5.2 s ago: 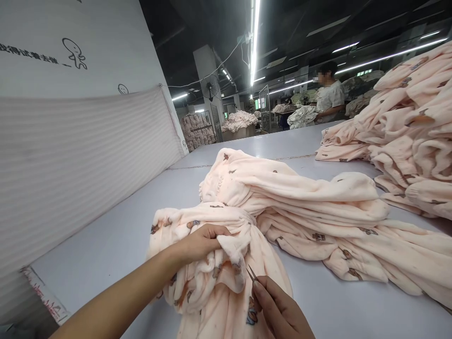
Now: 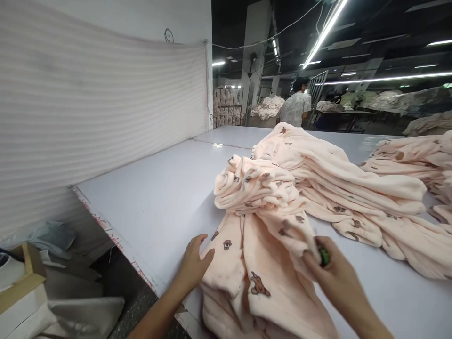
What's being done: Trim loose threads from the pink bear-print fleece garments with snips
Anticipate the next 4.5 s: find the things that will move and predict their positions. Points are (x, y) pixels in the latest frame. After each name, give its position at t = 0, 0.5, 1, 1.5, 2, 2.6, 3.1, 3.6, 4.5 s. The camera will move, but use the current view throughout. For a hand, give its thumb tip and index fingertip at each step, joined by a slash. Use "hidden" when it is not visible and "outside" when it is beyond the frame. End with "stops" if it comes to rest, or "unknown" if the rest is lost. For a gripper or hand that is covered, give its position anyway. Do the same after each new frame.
green-handled thread snips: (322, 254) (307, 265) (287, 279) (303, 259) (312, 292) (338, 280) (329, 276) (329, 276) (336, 285)
pink bear-print fleece garment bundle: (258, 240) (264, 243) (278, 239) (276, 235) (301, 238) (296, 247) (293, 247) (295, 252) (296, 246)
left hand: (213, 250)/(209, 237) (229, 258)/(236, 264) (273, 244)/(290, 261) (271, 304)/(272, 291) (281, 255)/(306, 275) (244, 295)/(246, 308) (288, 334)/(288, 322) outside outside

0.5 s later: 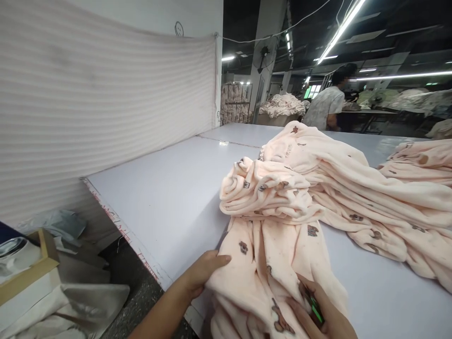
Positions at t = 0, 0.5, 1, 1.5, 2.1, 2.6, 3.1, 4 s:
green-handled thread snips: (317, 270) (296, 283) (312, 263) (323, 298) (351, 288) (341, 283) (341, 283) (348, 293)
pink bear-print fleece garment bundle: (272, 245) (287, 241) (285, 237) (312, 242) (305, 251) (301, 250) (303, 255) (305, 250)
left hand: (235, 257)/(241, 264) (281, 246)/(299, 265) (278, 307)/(278, 293) (289, 258)/(315, 280) (249, 295)/(250, 308) (292, 337)/(293, 324) outside outside

